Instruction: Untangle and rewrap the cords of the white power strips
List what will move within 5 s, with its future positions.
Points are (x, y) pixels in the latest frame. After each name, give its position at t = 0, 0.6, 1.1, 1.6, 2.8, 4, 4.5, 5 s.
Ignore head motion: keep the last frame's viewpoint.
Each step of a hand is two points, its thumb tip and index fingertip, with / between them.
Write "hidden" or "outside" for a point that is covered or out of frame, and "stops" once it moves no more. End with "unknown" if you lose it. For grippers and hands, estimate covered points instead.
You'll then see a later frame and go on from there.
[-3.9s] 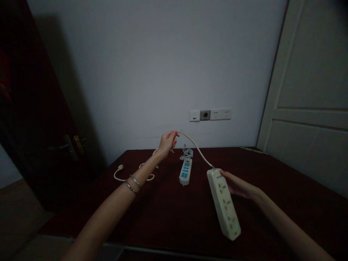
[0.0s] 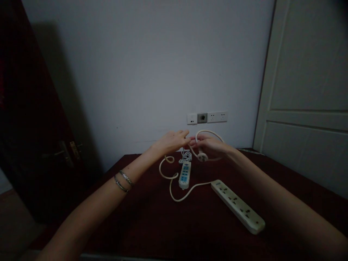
large white power strip with cord: (237, 206) (238, 206) (238, 206) (237, 206) (235, 211) (201, 211) (197, 213) (197, 213)
left hand: (184, 143)/(188, 143) (189, 152)/(193, 152) (195, 148)/(196, 148) (190, 165)/(193, 157) (172, 149)/(172, 151) (184, 161)/(187, 160) (191, 156)/(187, 140) (180, 169)/(190, 157)
right hand: (194, 148)/(190, 142) (202, 159)/(196, 155) (195, 138)/(199, 149) (203, 127)/(211, 136) (206, 130)/(215, 133) (196, 135)/(194, 135) (191, 142)/(192, 148) (201, 130)/(206, 135)

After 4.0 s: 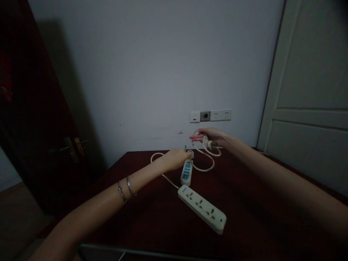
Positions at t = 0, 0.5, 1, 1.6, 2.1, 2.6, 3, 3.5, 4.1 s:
large white power strip with cord: (202, 208) (198, 210) (198, 210) (198, 211) (198, 210) (197, 210) (197, 210) (197, 210) (196, 214)
left hand: (186, 159)/(189, 158) (193, 154)/(189, 138) (181, 166)/(192, 155) (192, 145)/(199, 150) (188, 139)/(189, 139) (182, 135)/(182, 138) (187, 142)/(186, 149) (190, 161)/(191, 161) (174, 162)/(177, 160)
right hand: (199, 133)/(196, 133) (193, 140)/(194, 146) (203, 128)/(209, 133) (212, 114)/(216, 120) (215, 128)/(217, 142) (198, 145)/(197, 151) (206, 132)/(207, 139) (221, 116)/(216, 113) (216, 120)/(213, 117)

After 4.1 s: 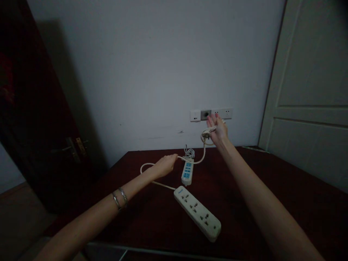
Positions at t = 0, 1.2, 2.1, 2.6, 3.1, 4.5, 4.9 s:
large white power strip with cord: (197, 212) (187, 217) (178, 210) (177, 208) (167, 212) (160, 209) (161, 207)
left hand: (174, 161)/(178, 159) (190, 147)/(191, 145) (181, 137)/(184, 135) (185, 143)/(185, 140) (175, 146)/(181, 141) (172, 135)/(167, 141) (181, 140)/(184, 127)
right hand: (217, 118)/(214, 115) (192, 137)/(200, 146) (194, 133)/(199, 140) (198, 124)/(201, 133) (193, 144)/(199, 153) (200, 152)/(206, 156) (200, 141)/(209, 145)

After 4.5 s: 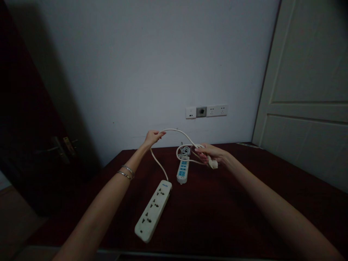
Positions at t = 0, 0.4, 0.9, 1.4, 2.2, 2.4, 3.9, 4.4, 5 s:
large white power strip with cord: (154, 210) (154, 208) (154, 204) (156, 211) (155, 207) (154, 206) (162, 180) (163, 176) (166, 159)
left hand: (166, 133)/(161, 139) (175, 138)/(179, 125) (189, 144)/(190, 140) (179, 138)/(184, 130) (186, 136)/(186, 135) (186, 146)/(187, 145) (181, 159)/(186, 150) (182, 151)/(181, 154) (170, 140)/(175, 138)
right hand: (195, 150)/(201, 154) (194, 139)/(204, 142) (206, 119)/(214, 127) (186, 131)/(190, 135) (195, 122)/(197, 129) (201, 117)/(202, 125) (181, 152)/(183, 155) (184, 149)/(181, 146) (184, 138)/(188, 138)

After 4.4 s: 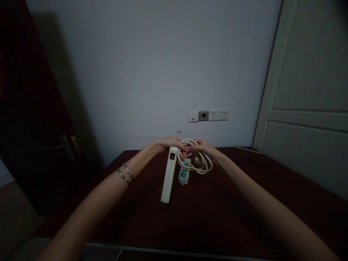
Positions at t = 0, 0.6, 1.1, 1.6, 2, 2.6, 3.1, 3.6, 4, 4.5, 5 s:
large white power strip with cord: (169, 175) (171, 159) (175, 157) (179, 146) (180, 150) (185, 159) (185, 162) (184, 165) (183, 162) (183, 161) (186, 163)
left hand: (187, 152)/(186, 155) (175, 142)/(180, 140) (177, 157)/(182, 155) (183, 157)/(176, 144) (187, 155)/(181, 145) (190, 152)/(191, 149) (186, 154)/(184, 152) (185, 155)/(186, 154) (184, 152)/(183, 153) (180, 151)/(182, 154) (180, 159)/(181, 159)
right hand: (189, 150)/(186, 147) (189, 140)/(192, 140) (199, 141)/(204, 141) (203, 143)/(208, 145) (197, 141)/(203, 144) (192, 141)/(196, 145) (192, 146)/(194, 148) (196, 150)/(195, 148) (194, 156)/(190, 154) (187, 163)/(185, 158) (191, 165)/(189, 160)

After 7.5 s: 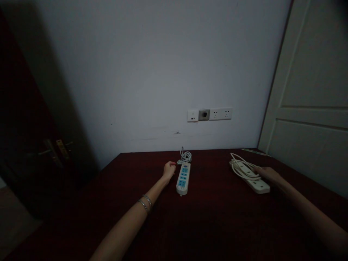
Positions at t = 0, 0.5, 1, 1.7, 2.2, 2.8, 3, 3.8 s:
small white power strip with blue sockets: (184, 178) (184, 178) (184, 178) (184, 179) (187, 173) (187, 170) (189, 169) (185, 164)
left hand: (175, 167)/(176, 164) (173, 168)/(173, 165) (178, 161)/(176, 160) (180, 159)/(179, 158) (171, 144)/(174, 143) (156, 133)/(155, 129) (171, 138)/(168, 130) (173, 142)/(172, 142)
right hand: (255, 168)/(257, 171) (254, 158)/(259, 158) (195, 159)/(196, 158) (188, 156)/(190, 154) (189, 141)/(190, 137) (184, 143)/(184, 139) (184, 146)/(182, 142) (185, 153)/(191, 155)

